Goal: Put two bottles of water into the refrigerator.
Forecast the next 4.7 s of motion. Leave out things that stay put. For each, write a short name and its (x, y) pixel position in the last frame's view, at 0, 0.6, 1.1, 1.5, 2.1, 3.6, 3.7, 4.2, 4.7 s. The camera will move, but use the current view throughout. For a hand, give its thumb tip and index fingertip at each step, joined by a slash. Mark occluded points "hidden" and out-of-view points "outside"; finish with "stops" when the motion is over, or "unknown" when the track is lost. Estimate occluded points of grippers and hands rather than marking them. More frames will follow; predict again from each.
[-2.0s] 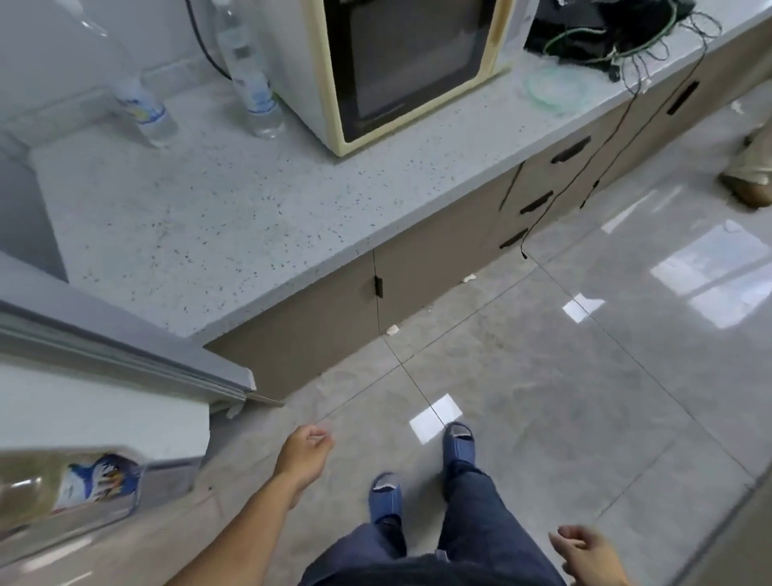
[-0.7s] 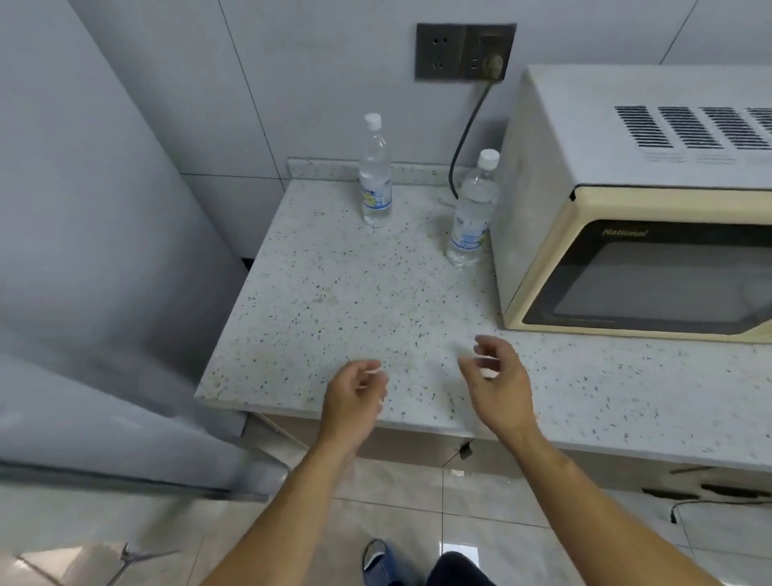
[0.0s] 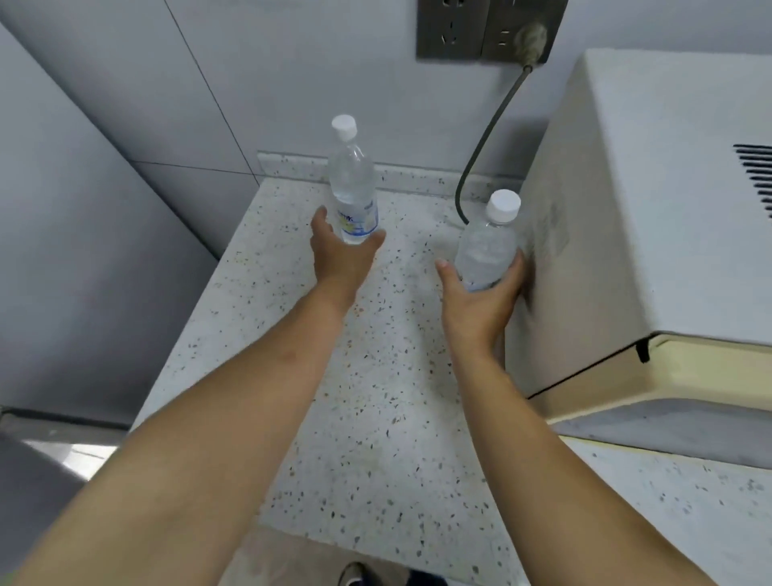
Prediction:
clear water bottle with white cap and blue label: (352, 193) (358, 215) (333, 345) (325, 509) outside outside outside outside outside
clear water bottle with white cap and blue label: (486, 251) (484, 254) (460, 375) (456, 482) outside outside outside outside outside
left hand: (383, 230)/(326, 208) (387, 225)/(347, 206) (360, 355)/(314, 335) (303, 514)/(317, 478) outside outside outside outside outside
right hand: (440, 260)/(508, 244) (443, 258)/(499, 246) (414, 380)/(473, 354) (410, 502)/(472, 454) outside outside outside outside outside

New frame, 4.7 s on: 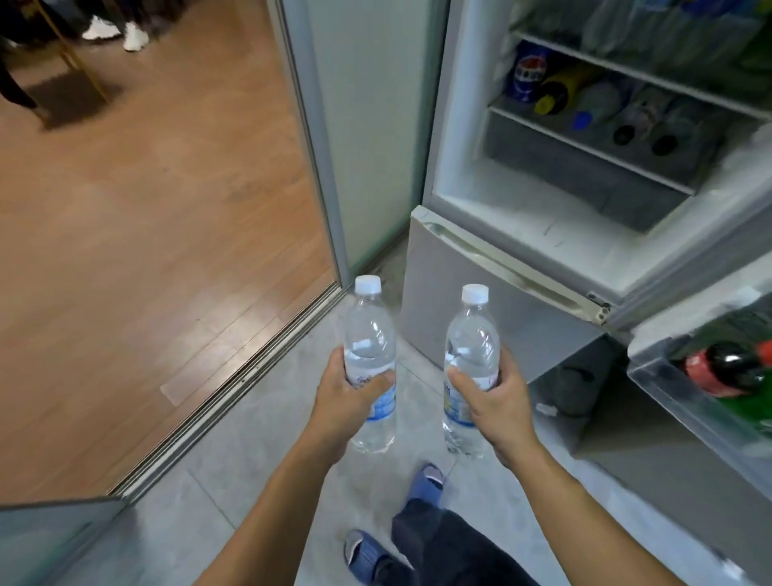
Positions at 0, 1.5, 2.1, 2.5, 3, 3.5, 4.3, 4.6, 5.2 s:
clear water bottle with white cap and blue label: (370, 365) outside outside outside outside outside outside outside outside
clear water bottle with white cap and blue label: (470, 371) outside outside outside outside outside outside outside outside
left hand: (392, 373)/(373, 351) outside outside (716, 18)/outside (757, 22)/outside (702, 11)/outside (674, 16)/outside (665, 28)/outside (623, 61)/(621, 28)
right hand: (449, 368)/(474, 344) outside outside (760, 24)/outside outside (746, 19)/outside (726, 26)/outside (720, 26)/outside (707, 56)/outside

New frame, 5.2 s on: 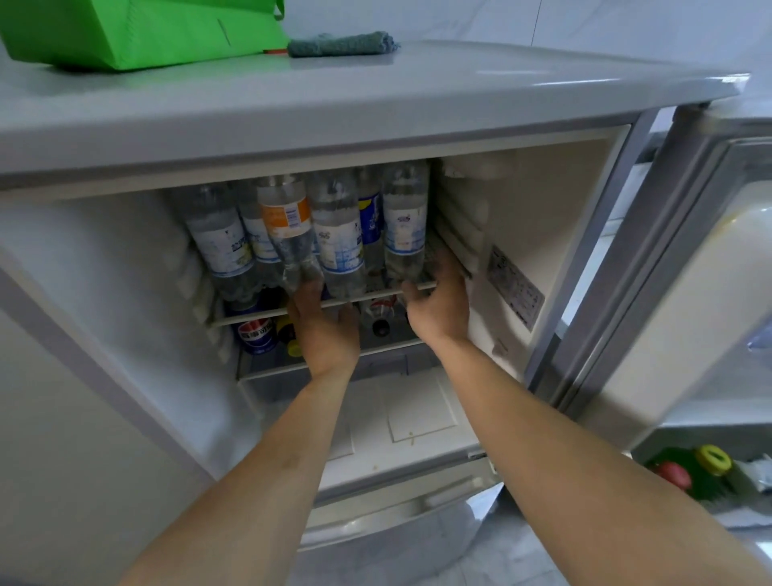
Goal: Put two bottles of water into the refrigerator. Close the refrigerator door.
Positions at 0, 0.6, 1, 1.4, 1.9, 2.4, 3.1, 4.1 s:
silver upper refrigerator door: (700, 314) (700, 314) (700, 314) (700, 314) outside outside outside (377, 332)
left hand: (344, 306)/(319, 283) (409, 390)/(390, 372) (621, 529)/(632, 518) outside outside outside unknown
right hand: (405, 279)/(435, 250) (474, 393)/(476, 380) outside outside outside outside unknown

